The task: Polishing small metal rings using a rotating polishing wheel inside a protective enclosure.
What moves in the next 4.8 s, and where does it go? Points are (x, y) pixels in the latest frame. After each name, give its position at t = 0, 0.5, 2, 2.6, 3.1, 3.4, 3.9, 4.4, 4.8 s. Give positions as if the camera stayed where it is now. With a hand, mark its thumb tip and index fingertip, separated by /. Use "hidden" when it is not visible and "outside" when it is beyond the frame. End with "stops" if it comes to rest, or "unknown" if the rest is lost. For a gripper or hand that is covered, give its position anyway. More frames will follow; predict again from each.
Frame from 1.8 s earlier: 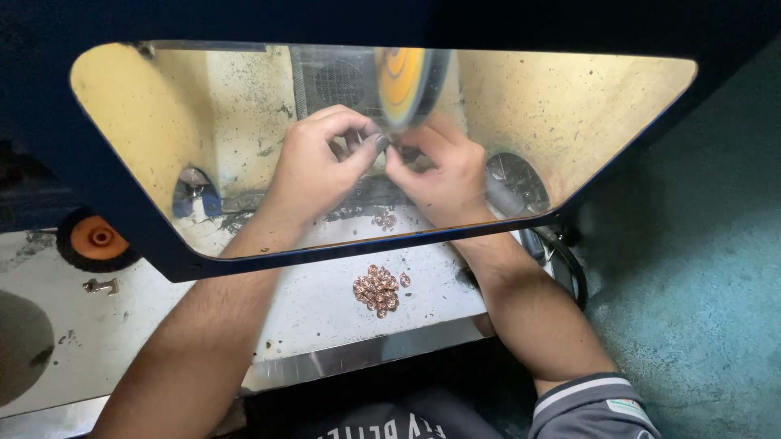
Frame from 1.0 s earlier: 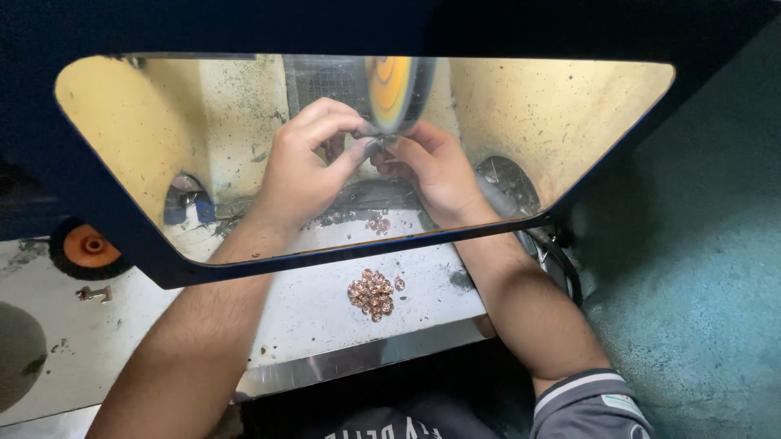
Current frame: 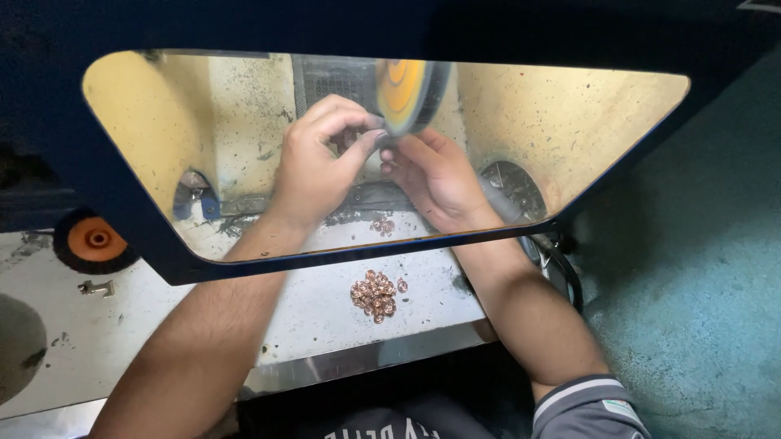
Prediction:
small copper-colored ring: (389, 135) (388, 157) (390, 136) stops
left hand: (380, 130)/(382, 127) (378, 154)/(386, 141) (380, 126)/(384, 120) (386, 144)/(385, 139) (392, 135)/(393, 128) (383, 145)/(383, 136) (381, 134)/(383, 131) stops
right hand: (395, 136)/(384, 133) (391, 163)/(389, 158) (396, 139)/(381, 137) (396, 143)/(384, 142) (397, 135)/(387, 130) (390, 143)/(385, 141) (398, 141)/(391, 138) (390, 148)/(389, 142) (397, 140)/(387, 138)

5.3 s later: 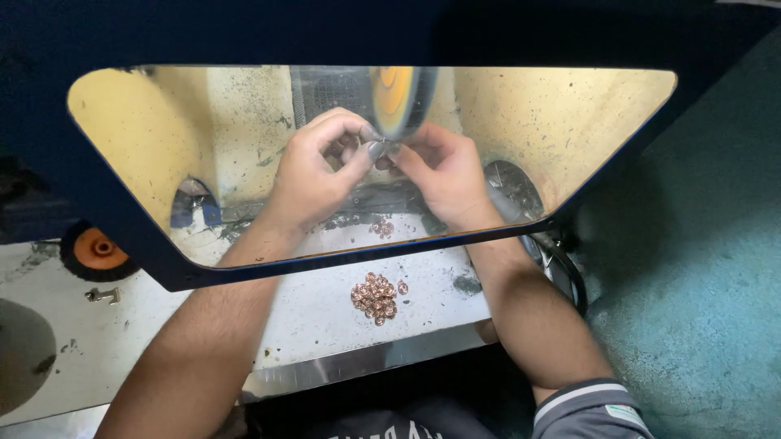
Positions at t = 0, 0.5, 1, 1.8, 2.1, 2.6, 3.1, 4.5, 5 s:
left hand: (377, 144)/(379, 140) (384, 132)/(385, 128) (380, 147)/(382, 138) (391, 136)/(398, 133) (392, 135)/(395, 133) (389, 135)/(392, 133) (385, 138)/(386, 136) (385, 140)/(391, 138) (381, 137)/(385, 132)
right hand: (384, 151)/(385, 147) (388, 143)/(386, 142) (386, 153)/(383, 148) (393, 138)/(394, 137) (394, 137)/(394, 139) (395, 135)/(392, 138) (394, 135)/(385, 135) (395, 163)/(394, 158) (393, 143)/(391, 152)

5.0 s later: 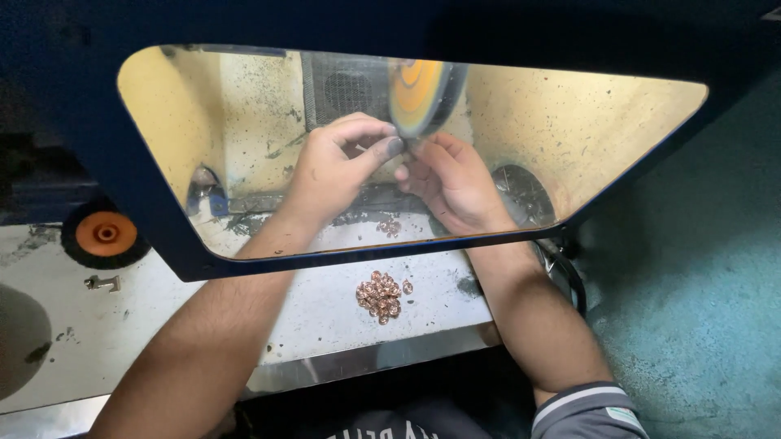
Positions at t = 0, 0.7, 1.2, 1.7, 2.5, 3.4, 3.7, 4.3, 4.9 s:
small copper-colored ring: (406, 144) (406, 142) (408, 161) (397, 167) hidden hidden hidden hidden hidden
small copper-colored ring: (408, 287) (408, 287) (408, 287) (408, 287) (408, 287) (414, 274) (398, 159) (400, 163) (397, 156)
left hand: (400, 135)/(403, 130) (399, 131)/(402, 125) (403, 169)/(407, 162) (397, 177)/(402, 152) (392, 154)/(384, 153) (391, 149)/(383, 154) (395, 159)/(391, 154) (392, 166)/(391, 160) (391, 153)/(396, 151)
right hand: (409, 142)/(407, 151) (410, 140)/(404, 146) (407, 178)/(409, 175) (407, 176)/(405, 162) (423, 217)/(397, 209) (420, 281)/(416, 277) (416, 173)/(395, 161) (403, 167)/(414, 137) (398, 164)/(397, 161)

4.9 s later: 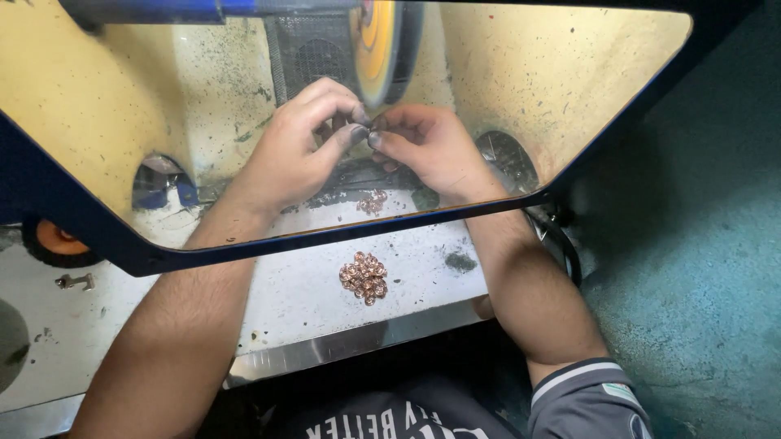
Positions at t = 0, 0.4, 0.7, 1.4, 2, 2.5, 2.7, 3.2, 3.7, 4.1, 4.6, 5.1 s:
small copper-colored ring: (369, 130) (373, 114) (374, 113) (375, 114) (372, 124) (369, 125) (374, 118) (375, 116) (373, 116) (377, 128) (374, 139) (371, 106)
left hand: (359, 127)/(364, 125) (367, 110)/(364, 102) (367, 106)/(367, 100) (367, 102)/(367, 101) (359, 118)/(362, 115) (358, 116)/(368, 110) (365, 113)/(367, 103) (367, 110)/(368, 105) (366, 110)/(366, 107) (368, 132)/(369, 117) (361, 143)/(367, 128) (359, 106)/(358, 97)
right hand: (370, 139)/(370, 136) (380, 113)/(372, 119) (381, 110)/(376, 112) (382, 109)/(382, 114) (371, 131)/(380, 118) (368, 130)/(367, 125) (381, 114)/(374, 112) (380, 116)/(374, 114) (379, 118)/(374, 116) (377, 138)/(374, 136) (381, 146)/(376, 142) (390, 111)/(382, 110)

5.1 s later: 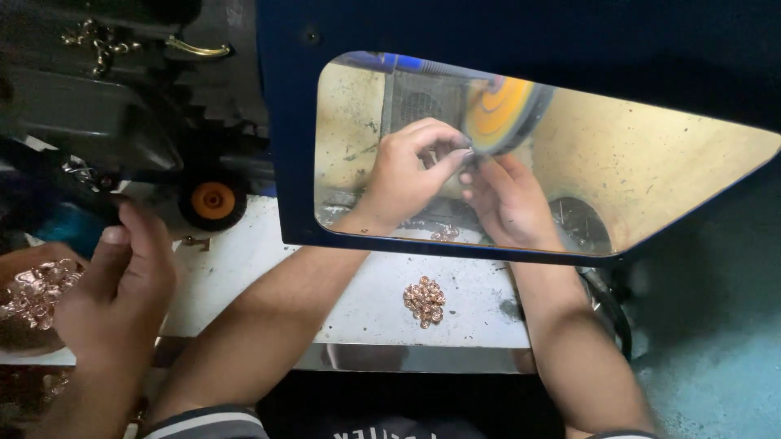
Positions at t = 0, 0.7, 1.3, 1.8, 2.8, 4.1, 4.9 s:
left hand: (466, 151)/(467, 145) (465, 156)/(467, 146) (469, 158)/(470, 150) (474, 163)/(468, 154) (467, 153)/(466, 150) (464, 154)/(461, 147) (476, 162)/(477, 158)

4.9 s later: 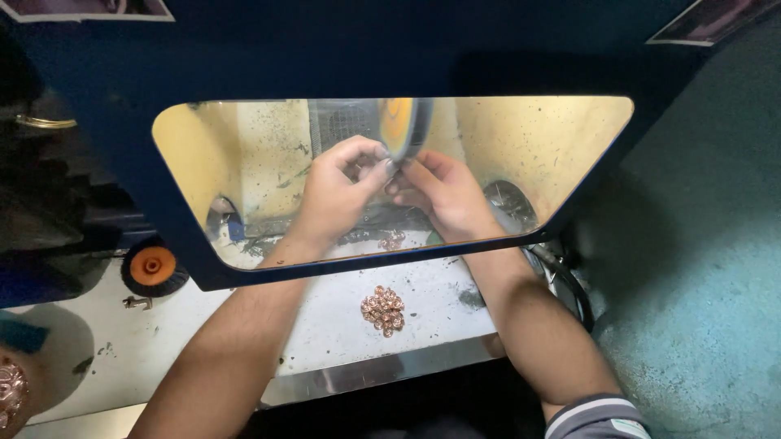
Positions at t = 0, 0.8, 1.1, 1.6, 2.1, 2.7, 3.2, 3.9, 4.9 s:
small copper-colored ring: (398, 166) (397, 168) (396, 165) (396, 164) (397, 167) (391, 164) (385, 189) (391, 179) (386, 163)
left hand: (396, 166)/(396, 162) (390, 161)/(392, 158) (396, 158)/(400, 160) (395, 161)/(403, 160) (394, 162)/(397, 158) (388, 157)/(391, 155) (389, 200)/(395, 178) (387, 186)/(387, 174) (383, 162)/(384, 152)
right hand: (400, 162)/(393, 168) (393, 173)/(395, 167) (400, 165)/(403, 160) (399, 162)/(405, 157) (395, 167)/(396, 168) (393, 168)/(390, 170) (394, 194)/(398, 180) (397, 182)/(390, 180) (390, 165)/(387, 165)

